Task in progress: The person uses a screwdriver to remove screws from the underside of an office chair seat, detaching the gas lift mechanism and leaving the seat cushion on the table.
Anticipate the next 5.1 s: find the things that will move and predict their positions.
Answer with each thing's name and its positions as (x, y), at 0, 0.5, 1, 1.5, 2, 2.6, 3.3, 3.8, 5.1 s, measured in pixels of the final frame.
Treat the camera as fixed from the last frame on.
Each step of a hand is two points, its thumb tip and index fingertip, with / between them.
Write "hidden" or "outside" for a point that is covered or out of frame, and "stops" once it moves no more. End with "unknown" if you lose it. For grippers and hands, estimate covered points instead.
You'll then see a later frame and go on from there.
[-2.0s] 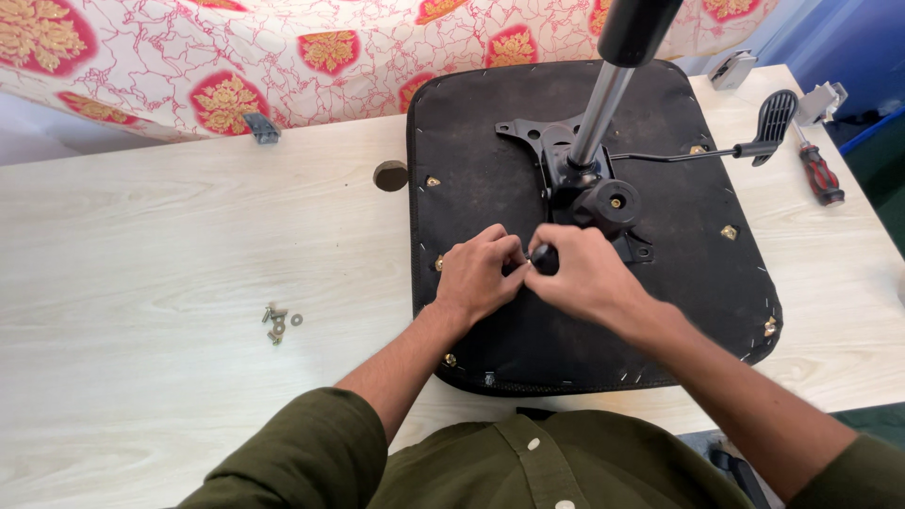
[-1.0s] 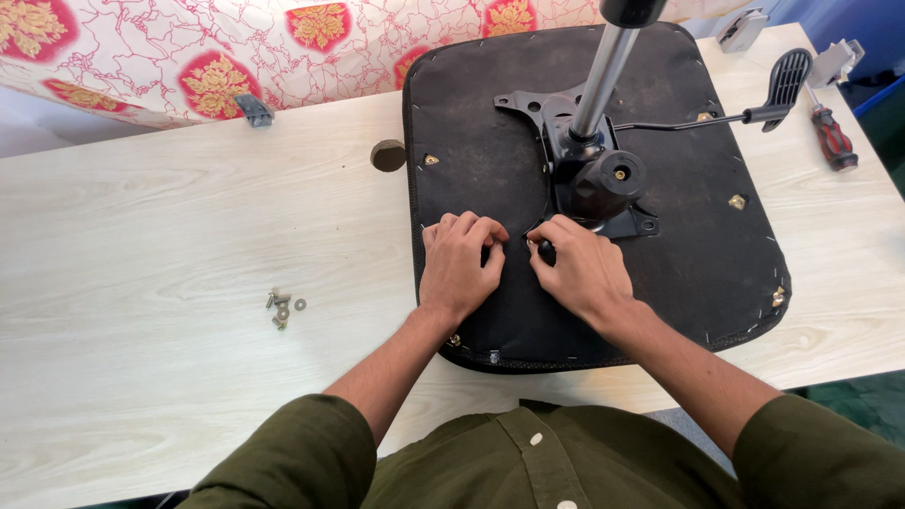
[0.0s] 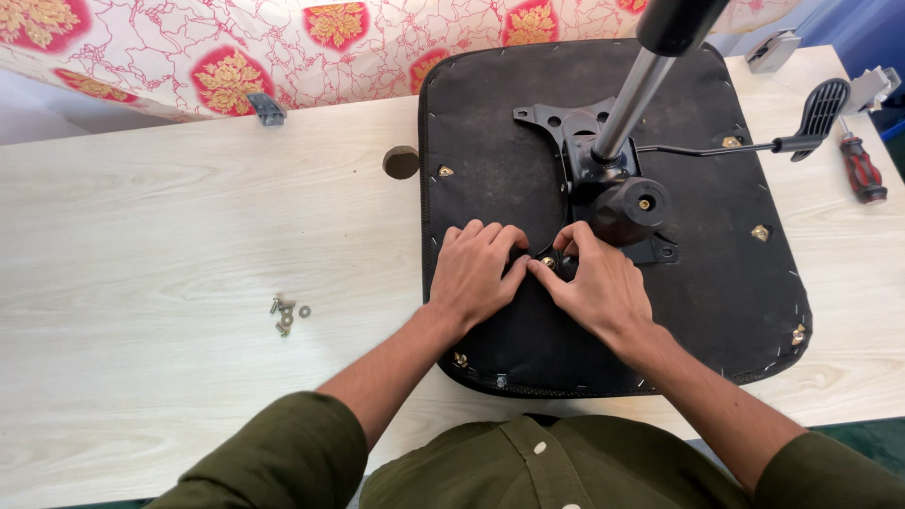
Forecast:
black-handled screwdriver: (567, 266) (570, 263) (567, 265) (573, 266) (621, 198) (684, 265) (689, 258) stops
left hand: (525, 258)/(518, 249) (526, 256)/(521, 248) (525, 258)/(520, 251) (529, 262)/(527, 242) (544, 269)/(557, 257) (559, 274)/(543, 250) (551, 265)/(549, 250) (549, 266)/(546, 256) (561, 271)/(544, 251)
right hand: (533, 267)/(564, 247) (545, 264)/(548, 255) (542, 264)/(557, 257) (549, 268)/(550, 231) (589, 187)/(595, 162) (610, 190)/(603, 181) (612, 184)/(605, 176) stops

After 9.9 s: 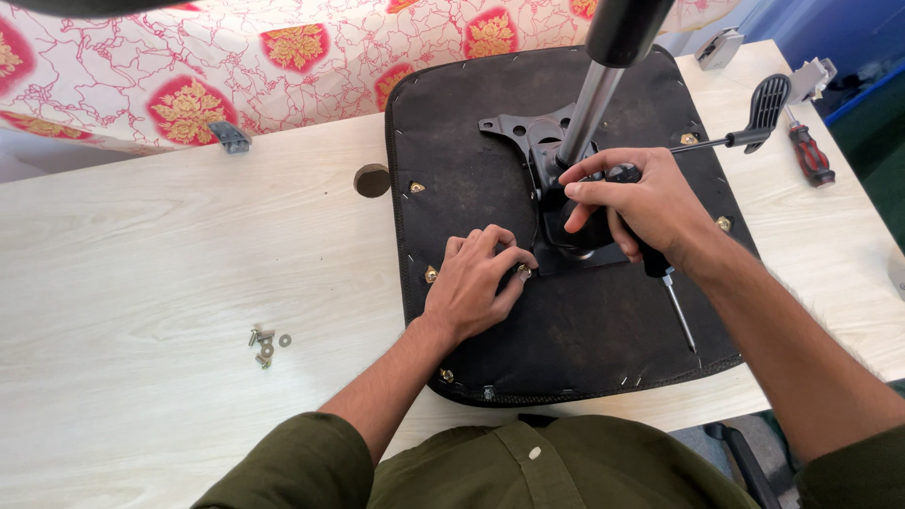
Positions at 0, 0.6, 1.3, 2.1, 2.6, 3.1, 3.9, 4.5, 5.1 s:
black-handled screwdriver: (655, 262) (649, 267) (553, 276) stops
left hand: (523, 279)/(527, 267) (536, 284)/(516, 261) (523, 276)/(525, 264) (530, 279)/(513, 252) (534, 274)/(505, 255) (535, 277)/(505, 254) (535, 272)/(505, 247) (533, 272)/(506, 247) (522, 276)/(512, 253)
right hand: (576, 188)/(569, 187) (572, 192)/(567, 193) (531, 284)/(538, 265) (538, 286)/(538, 256) (533, 291)/(518, 258) (535, 291)/(531, 267) (538, 292)/(531, 268) (529, 289)/(526, 249) (536, 292)/(534, 256)

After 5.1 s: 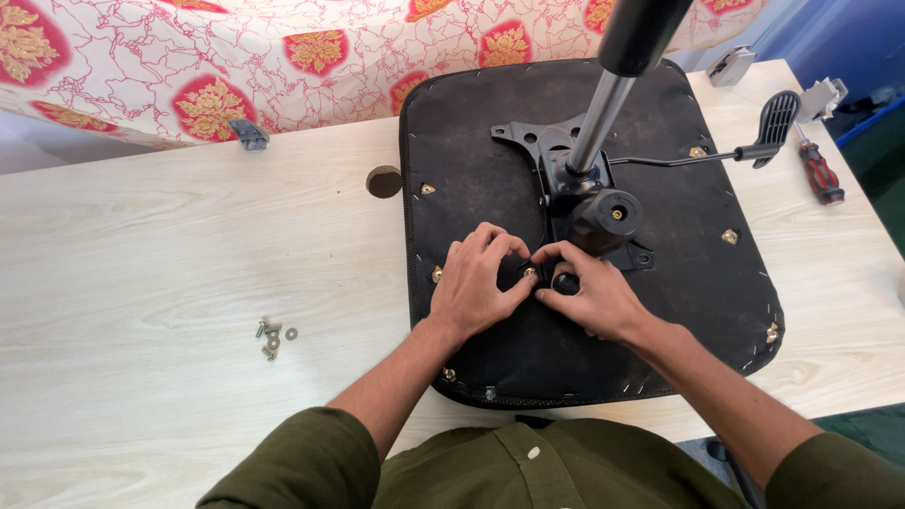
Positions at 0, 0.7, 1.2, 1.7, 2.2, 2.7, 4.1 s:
right hand: (544, 296)/(542, 261) (540, 296)/(551, 290) stops

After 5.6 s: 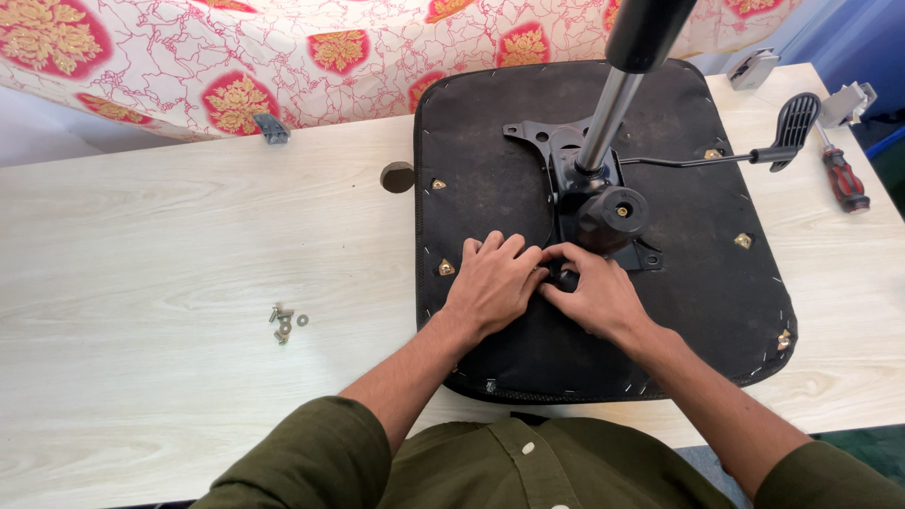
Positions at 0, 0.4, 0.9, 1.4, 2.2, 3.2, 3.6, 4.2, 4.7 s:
black-handled screwdriver: (567, 280) (565, 281) (610, 355) (552, 360) (455, 358) (437, 341) (474, 319) stops
brass mounting screw: hidden (529, 275) (515, 286) (461, 287) (338, 291) (300, 286) (289, 285) (284, 299) (280, 310)
small metal washer: hidden hidden hidden hidden (371, 282) hidden hidden (309, 291) (309, 291)
left hand: (542, 272)/(532, 264) (537, 273)/(527, 276) (517, 286)/(512, 283) (473, 285)/(471, 274) (376, 281)/(378, 270) (348, 274)/(351, 259) (319, 283)/(323, 266) (309, 279)/(314, 270) (318, 305)/(318, 275)
right hand: (546, 291)/(549, 262) (546, 290)/(538, 266) (522, 276)/(528, 271) (484, 284)/(485, 288) (385, 284)/(393, 292) (371, 293)/(372, 274) (413, 264)/(416, 258) (411, 268)/(411, 258) (404, 268)/(406, 257)

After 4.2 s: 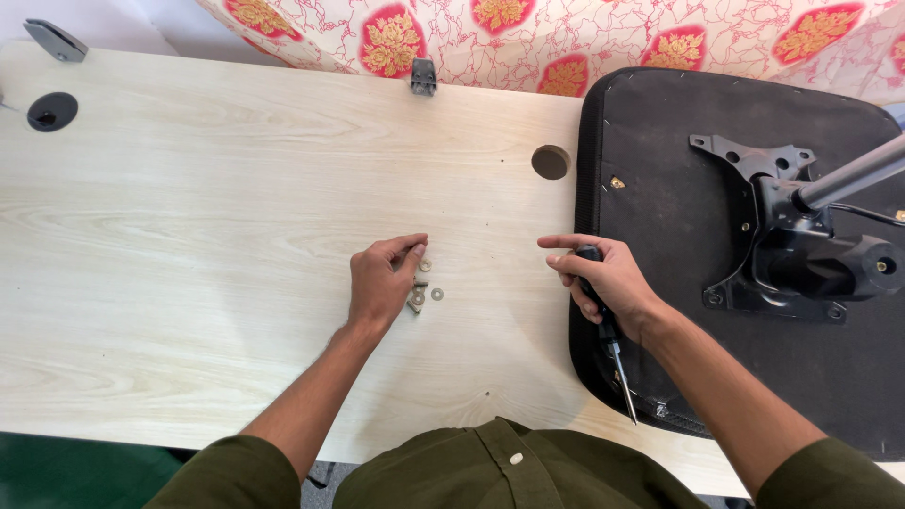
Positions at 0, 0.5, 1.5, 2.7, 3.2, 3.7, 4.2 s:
black-handled screwdriver: (607, 329) (603, 329) (764, 390) outside outside outside outside
brass tension knob screw: (882, 266) (882, 266) (882, 266) (882, 266) outside outside outside
left hand: (422, 248)/(424, 239) (424, 277)/(429, 245) (673, 274)/(693, 231) (817, 281)/(837, 237) stops
right hand: (552, 262)/(540, 250) (546, 261)/(537, 248) (766, 307)/(759, 302) outside outside outside outside

